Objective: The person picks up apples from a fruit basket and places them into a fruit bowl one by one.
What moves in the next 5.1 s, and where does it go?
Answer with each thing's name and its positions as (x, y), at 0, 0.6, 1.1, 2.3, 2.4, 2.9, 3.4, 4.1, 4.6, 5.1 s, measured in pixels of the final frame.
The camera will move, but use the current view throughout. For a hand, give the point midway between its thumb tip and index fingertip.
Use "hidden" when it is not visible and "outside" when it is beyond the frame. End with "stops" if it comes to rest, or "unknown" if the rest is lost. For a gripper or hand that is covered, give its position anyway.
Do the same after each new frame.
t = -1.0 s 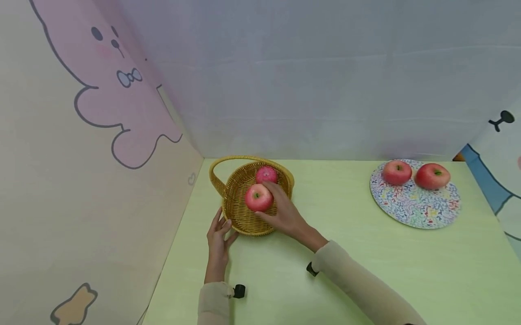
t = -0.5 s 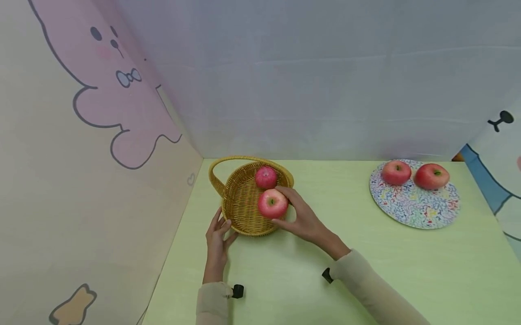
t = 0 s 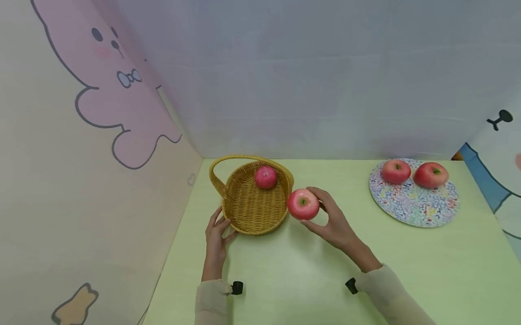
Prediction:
red apple with green stem: (303, 205) (351, 200) (388, 196) (426, 196) stops
right hand: (302, 206) (352, 203) (389, 199) (429, 195) (430, 195) (432, 194) (434, 195) (440, 196) (436, 196) (402, 203)

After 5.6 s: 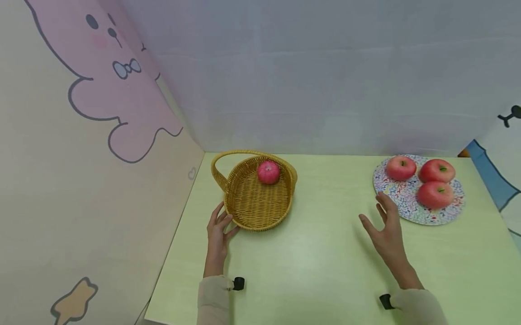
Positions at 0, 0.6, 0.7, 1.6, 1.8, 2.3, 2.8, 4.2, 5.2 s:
right hand: (369, 206) (327, 210) (321, 211) (273, 194) (270, 188) (271, 177) (271, 173) (268, 170) (264, 174)

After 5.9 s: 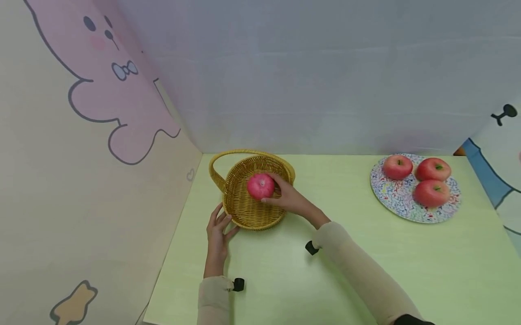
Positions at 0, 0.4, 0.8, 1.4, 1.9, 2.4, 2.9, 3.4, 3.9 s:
deep pink apple: (260, 187) (267, 191) (283, 198) (308, 200) (325, 195) (347, 189) (377, 185) (395, 182) (398, 186)
right hand: (261, 186) (268, 190) (284, 198) (309, 200) (327, 196) (349, 190) (377, 185) (396, 183) (400, 184)

